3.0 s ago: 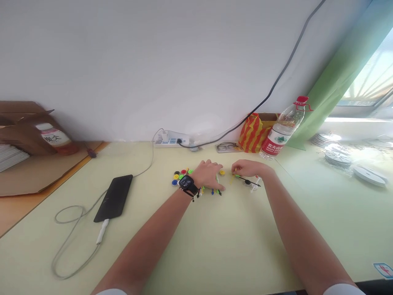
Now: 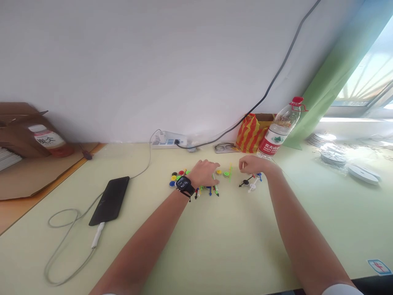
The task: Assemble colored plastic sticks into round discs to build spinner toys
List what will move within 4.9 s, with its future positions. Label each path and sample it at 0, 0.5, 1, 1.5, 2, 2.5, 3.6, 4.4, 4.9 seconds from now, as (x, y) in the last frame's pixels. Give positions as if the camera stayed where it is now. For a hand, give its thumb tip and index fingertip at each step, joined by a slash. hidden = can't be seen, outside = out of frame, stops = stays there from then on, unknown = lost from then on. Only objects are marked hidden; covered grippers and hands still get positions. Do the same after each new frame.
black plastic disc: (245, 182) (246, 180) (231, 159) (232, 168) (238, 175) (226, 157) (217, 176) hidden hidden
black plastic stick: (246, 181) (245, 180) (230, 158) (230, 167) (238, 175) (228, 157) (233, 177) stops
white plastic disc: (252, 186) (252, 186) (252, 186) (252, 186) (252, 186) (252, 186) (252, 186) (237, 166) (227, 161)
white plastic stick: (253, 185) (253, 185) (253, 185) (253, 185) (253, 185) (253, 185) (253, 185) (237, 166) (229, 158)
left hand: (219, 183)/(221, 168) (223, 182)/(228, 174) (222, 183)/(226, 176) (222, 184)/(225, 177) (224, 185)/(226, 177) (229, 162)/(227, 157) (222, 184)/(225, 175) (232, 171)/(233, 164) (229, 166)/(233, 166)
right hand: (243, 174)/(241, 172) (247, 185)/(245, 181) (232, 164)/(229, 163) (233, 172)/(228, 172) (240, 180)/(236, 181) (226, 158)/(227, 161) (238, 174)/(239, 171) (239, 171)/(240, 169) (231, 168)/(226, 162)

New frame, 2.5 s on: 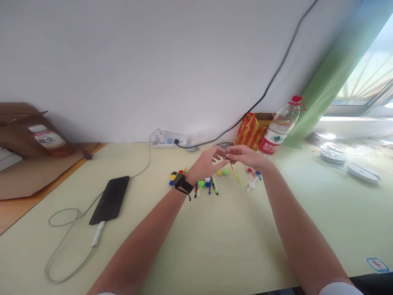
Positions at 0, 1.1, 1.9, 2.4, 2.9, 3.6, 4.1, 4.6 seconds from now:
black plastic disc: (225, 157) (217, 176) hidden hidden hidden hidden (220, 178) (220, 178)
black plastic stick: (227, 157) (232, 177) stops
white plastic disc: (252, 185) (252, 185) (236, 166) (227, 160) (230, 170) (226, 176) stops
white plastic stick: (252, 184) (252, 184) (236, 166) (228, 158) (232, 163) (233, 174) stops
red plastic disc: (250, 170) (250, 170) (250, 170) (250, 170) (250, 170) (250, 170) (249, 167) (224, 157)
red plastic stick: (252, 173) (252, 173) (252, 173) (252, 173) (252, 173) (252, 173) (247, 165) (226, 156)
left hand: (228, 162)/(227, 157) (221, 183)/(224, 174) (231, 170)/(232, 163) (228, 166)/(232, 166) (234, 177)/(233, 177) (229, 180)/(230, 177) (220, 180)/(220, 174) (229, 163)/(231, 159)
right hand: (225, 157)/(227, 160) (238, 174)/(238, 171) (239, 170)/(240, 168) (230, 168)/(226, 161) (233, 165)/(229, 162) (239, 166)/(237, 164) (249, 171)/(249, 168) (226, 160)/(227, 159)

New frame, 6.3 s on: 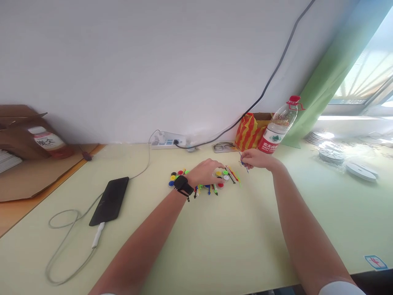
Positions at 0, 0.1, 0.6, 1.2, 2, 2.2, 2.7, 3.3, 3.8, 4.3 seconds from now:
blue plastic disc: (244, 162) (238, 160) (240, 188) (240, 188) (230, 169) (231, 170) (231, 170) (227, 172) (227, 185) (225, 181)
blue plastic stick: (244, 163) (238, 161) (241, 189) (241, 189) (231, 168) (232, 168) (231, 170) (234, 163) (234, 174) (233, 174)
left hand: (227, 182)/(226, 170) (229, 173)/(229, 162) (226, 169)/(227, 168) (222, 190)/(221, 186) (233, 176)/(235, 174) (231, 175)/(234, 173) (232, 174)/(233, 173) (233, 179)/(230, 178) (230, 189)/(232, 186) (229, 189)/(228, 173)
right hand: (242, 163)/(243, 163) (237, 162)/(237, 161) (232, 172)/(232, 171) (240, 186)/(247, 186) (230, 171)/(229, 168) (233, 174)/(232, 169) (233, 175)/(231, 170) (234, 168)/(230, 168) (237, 172)/(236, 168) (232, 177)/(229, 172)

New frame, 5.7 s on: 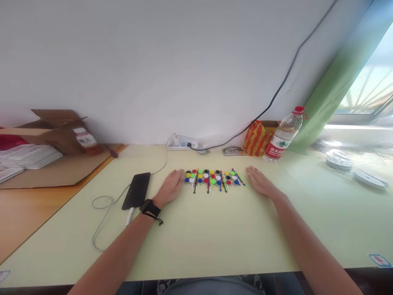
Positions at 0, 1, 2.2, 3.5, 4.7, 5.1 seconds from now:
blue plastic disc: (235, 178) (235, 178) (214, 202) stops
blue plastic stick: (239, 177) (239, 177) (239, 177) (240, 169) (211, 202) (215, 200)
left hand: (183, 178)/(184, 171) (184, 178)/(186, 173) (198, 186)/(202, 184) (211, 205)/(215, 200) (216, 203)/(219, 205) (217, 209)/(219, 206)
right hand: (248, 174)/(245, 169) (242, 176)/(241, 176) (216, 204)/(215, 208) (241, 171)/(242, 174) (218, 200)/(221, 198) (219, 201)/(218, 198)

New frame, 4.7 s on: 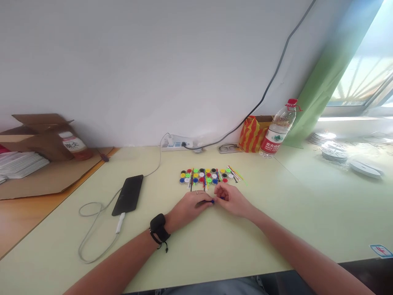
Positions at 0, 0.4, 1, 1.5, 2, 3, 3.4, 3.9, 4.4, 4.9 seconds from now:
blue plastic disc: (213, 201) (212, 202) (211, 201) (211, 201) (211, 201) (209, 193) (209, 193) (209, 194) stops
blue plastic stick: (207, 202) (212, 199) (212, 201) (212, 201) (212, 201) (210, 194) (210, 194) (210, 196) (212, 196) (213, 197)
left hand: (212, 203)/(216, 204) (213, 209)/(215, 206) (201, 190)/(205, 187) (202, 189)/(205, 189) (202, 191)/(206, 191) (208, 193)/(211, 189) (208, 192)/(209, 189) (208, 193)/(209, 190) (211, 197)/(212, 193) (211, 197)/(213, 197)
right hand: (215, 200)/(217, 197) (216, 200)/(215, 198) (219, 210)/(224, 226) (219, 194)/(219, 197) (216, 201)/(211, 194) (219, 194)/(212, 187) (219, 194)/(216, 183) (214, 196)/(220, 200) (214, 200)/(218, 202) (216, 201)/(219, 205)

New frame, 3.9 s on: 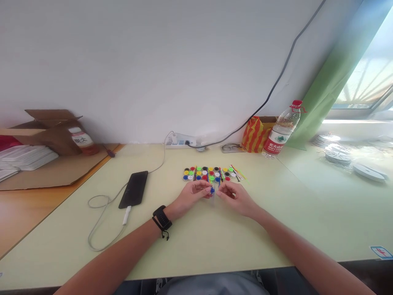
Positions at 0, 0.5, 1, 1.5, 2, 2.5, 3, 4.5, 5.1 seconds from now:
white plastic disc: (233, 175) (233, 175) (233, 175) (233, 175) (233, 175) (233, 175) (233, 175) (233, 175) (215, 203)
white plastic stick: (238, 174) (238, 174) (238, 174) (238, 174) (238, 174) (238, 174) hidden (244, 171) (222, 193)
blue plastic disc: (212, 191) (214, 193) (215, 193) (249, 166) (257, 173) (258, 171) stops
blue plastic stick: (213, 193) (215, 193) (216, 194) (247, 162) (256, 171) (255, 166) (259, 169) stops
left hand: (212, 190)/(212, 188) (214, 194)/(215, 190) (214, 194)/(216, 194) (216, 194)/(216, 198) (217, 197)/(217, 200) (216, 198)/(217, 200) (217, 198)/(217, 200) (217, 200)/(217, 201) (218, 210)/(217, 206)
right hand: (217, 193)/(222, 197) (217, 197)/(220, 199) (218, 198)/(222, 201) (249, 170)/(252, 175) (258, 175)/(259, 179) (258, 169)/(261, 172) (242, 178)/(243, 181) (251, 169)/(247, 171) (230, 185)/(227, 189)

